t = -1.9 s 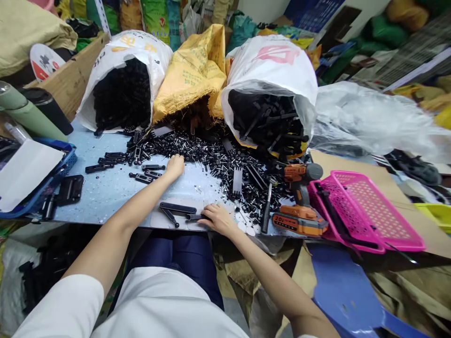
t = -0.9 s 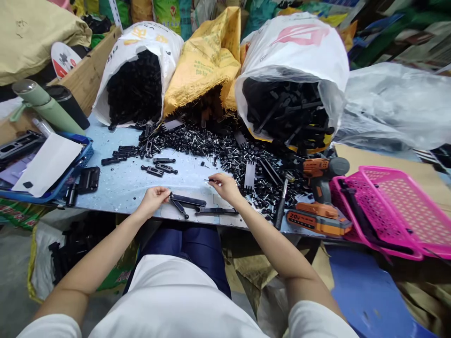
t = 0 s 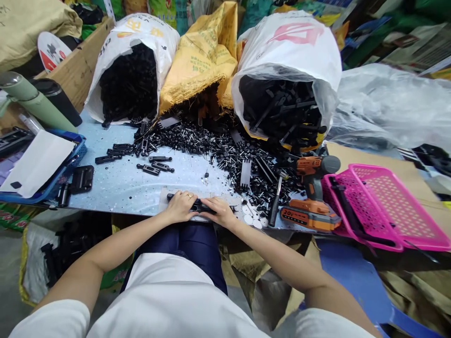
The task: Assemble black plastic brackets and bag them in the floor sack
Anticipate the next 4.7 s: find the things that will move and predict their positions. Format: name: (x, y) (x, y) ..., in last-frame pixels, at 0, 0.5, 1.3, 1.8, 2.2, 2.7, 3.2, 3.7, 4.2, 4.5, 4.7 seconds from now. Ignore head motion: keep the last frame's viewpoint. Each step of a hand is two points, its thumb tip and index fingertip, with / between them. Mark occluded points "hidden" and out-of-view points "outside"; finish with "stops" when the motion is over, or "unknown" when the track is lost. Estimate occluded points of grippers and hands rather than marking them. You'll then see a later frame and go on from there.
black plastic channel bracket: (192, 202) (192, 205) (186, 267) (175, 208) (186, 284) (200, 205) (182, 160) stops
long black plastic arm: (210, 208) (207, 213) (213, 276) (196, 215) (216, 297) (204, 212) hidden hidden hidden hidden hidden
black plastic channel bracket: (246, 173) (246, 173) (246, 173) (246, 173) (246, 173) (246, 173) (219, 174) (187, 187) (184, 183) (183, 186) (179, 185)
short black plastic link: (149, 169) (149, 169) (149, 169) (149, 169) (149, 169) (149, 169) (148, 170) (170, 183) (174, 185) hidden hidden
left hand: (199, 213)/(197, 200) (192, 208)/(184, 205) (180, 243)/(181, 254) (177, 196)/(168, 205) (174, 292)/(179, 267) (203, 221)/(206, 199) (157, 172)/(158, 169) (171, 185)/(174, 177) (175, 185)/(178, 175) (176, 183)/(182, 173) (174, 185)/(175, 175)
right hand: (204, 212)/(200, 201) (206, 216)/(218, 207) (223, 271)/(215, 258) (195, 205)/(205, 212) (228, 298)/(211, 273) (217, 185)/(223, 175) (220, 175)/(220, 169) (183, 184)/(181, 174) (184, 191)/(183, 175) (180, 194)/(184, 175) (180, 190)/(180, 175)

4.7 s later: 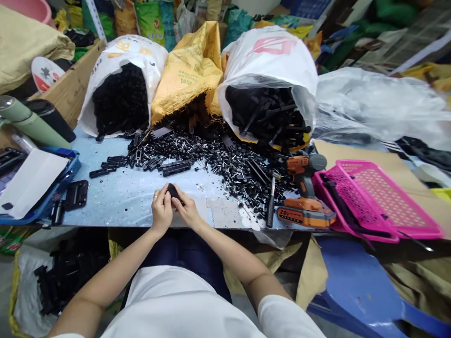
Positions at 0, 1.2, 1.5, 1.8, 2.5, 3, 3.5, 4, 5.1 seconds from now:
black plastic channel bracket: (174, 193) (183, 212) (184, 214) (174, 215) (173, 211) (170, 211) (187, 210) stops
short black plastic link: hidden hidden hidden (193, 211) hidden hidden (179, 217) stops
long black plastic arm: hidden (254, 148) (220, 165) (201, 217) (197, 220) (194, 216) (206, 219) (213, 217) (213, 217)
left hand: (169, 194)/(170, 184) (177, 212)/(184, 205) (183, 204)/(179, 187) (193, 208)/(188, 199) (195, 225)/(191, 208) (192, 225)/(187, 211) (202, 168)/(204, 169) (167, 194)/(169, 193) (166, 209)/(170, 203)
right hand: (176, 199)/(175, 184) (253, 158)/(253, 152) (231, 178)/(224, 176) (197, 225)/(196, 211) (200, 225)/(203, 219) (199, 220)/(202, 215) (213, 215)/(213, 209) (217, 156)/(216, 155) (204, 173)/(201, 170)

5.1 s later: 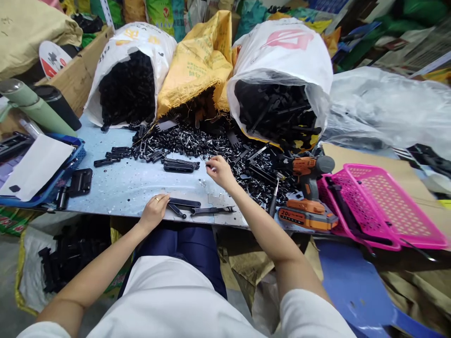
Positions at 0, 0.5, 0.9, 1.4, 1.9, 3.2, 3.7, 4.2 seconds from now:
black plastic channel bracket: (185, 203) (186, 202) (189, 204) (189, 205) (207, 266) (178, 170) stops
long black plastic arm: (212, 210) (212, 210) (207, 210) (203, 211) (217, 265) hidden hidden hidden
black plastic channel bracket: hidden hidden hidden hidden hidden (196, 191) (188, 195) (189, 199)
short black plastic link: hidden hidden hidden hidden hidden (136, 162) (164, 187) (175, 193)
left hand: (167, 201)/(171, 195) (178, 204)/(179, 196) (195, 216)/(194, 203) (193, 208)/(184, 205) unknown
right hand: (207, 168)/(205, 165) (202, 206)/(196, 202) (201, 215)/(196, 203) (204, 217)/(215, 209) (179, 229)/(176, 216) (201, 199)/(203, 188) (192, 199)/(183, 196) (189, 189)/(184, 180)

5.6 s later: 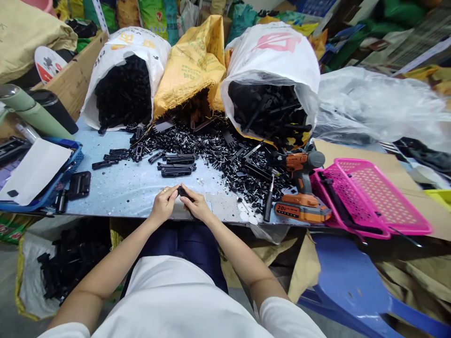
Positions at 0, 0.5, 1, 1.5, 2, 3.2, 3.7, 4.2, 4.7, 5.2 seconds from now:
black plastic channel bracket: (183, 192) (189, 206) (174, 201) (170, 202) (174, 202) (183, 203) (187, 205) stops
long black plastic arm: hidden (255, 153) (199, 213) (196, 210) (199, 207) (206, 210) stops
left hand: (176, 192)/(181, 186) (181, 203)/(190, 199) (189, 204)/(192, 198) (192, 213)/(189, 198) (198, 209)/(196, 197) (165, 194)/(165, 198) (170, 199)/(171, 201) (181, 204)/(175, 191) (193, 210)/(191, 198) (193, 213)/(191, 201)
right hand: (180, 199)/(179, 185) (255, 149)/(251, 151) (201, 218)/(204, 210) (197, 211)/(198, 207) (199, 210)/(202, 206) (204, 185)/(204, 187) unknown

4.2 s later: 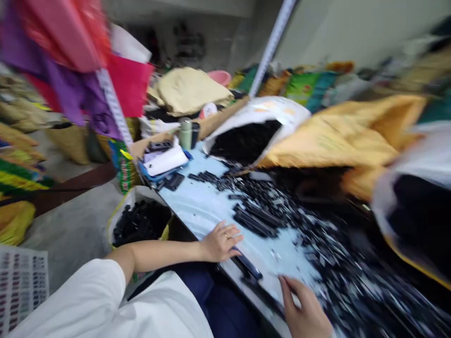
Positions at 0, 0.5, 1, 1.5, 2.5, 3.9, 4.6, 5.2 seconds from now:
black plastic channel bracket: (247, 264) (251, 262) (251, 266) (249, 265) (227, 248) outside (252, 229) (252, 229)
long black plastic arm: (264, 296) (264, 296) (270, 294) (269, 292) (282, 299) outside hidden hidden
black plastic channel bracket: hidden hidden hidden hidden hidden hidden (328, 196) (267, 291)
short black plastic link: hidden hidden hidden hidden hidden hidden (236, 189) (249, 245)
left hand: (245, 258)/(245, 240) (252, 277)/(257, 263) (251, 280)/(256, 266) (249, 282)/(254, 267) (229, 256)/(218, 256) (237, 325)/outside (245, 198)/(244, 194) (249, 247)/(253, 243)
right hand: (280, 282)/(282, 280) (277, 277)/(272, 273) (273, 284)/(267, 272) (262, 294)/(266, 276) (231, 250)/(229, 234) outside/(235, 318) (322, 199)/(319, 199) (265, 304)/(264, 285)

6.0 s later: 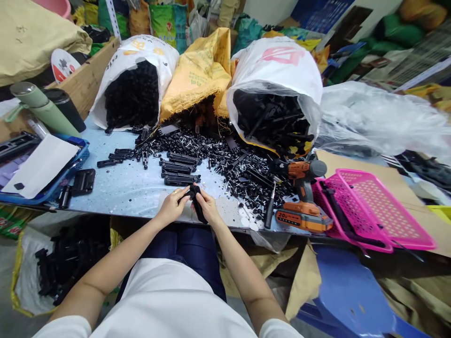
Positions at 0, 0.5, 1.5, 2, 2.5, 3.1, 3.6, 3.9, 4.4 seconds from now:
black plastic channel bracket: (198, 204) (192, 196) (187, 199) (182, 201) (181, 202) (184, 204) (204, 205) stops
short black plastic link: (186, 194) (186, 193) hidden hidden hidden hidden (203, 210) stops
long black plastic arm: hidden hidden (231, 154) (198, 215) (199, 217) (201, 210) (206, 217) (217, 217) (217, 217)
left hand: (188, 196)/(192, 187) (185, 196)/(190, 185) (183, 203)/(185, 199) (198, 221)/(194, 203) (196, 221)/(194, 203) (196, 216)/(193, 204) (226, 179)/(229, 176) (225, 182)/(227, 182) (173, 192)/(173, 190)
right hand: (197, 194)/(194, 183) (191, 200)/(192, 184) (229, 166)/(235, 162) (202, 217)/(207, 212) (203, 217)/(208, 215) (204, 212)/(207, 209) (211, 220)/(214, 215) (236, 194)/(235, 191) (231, 188)/(230, 186)

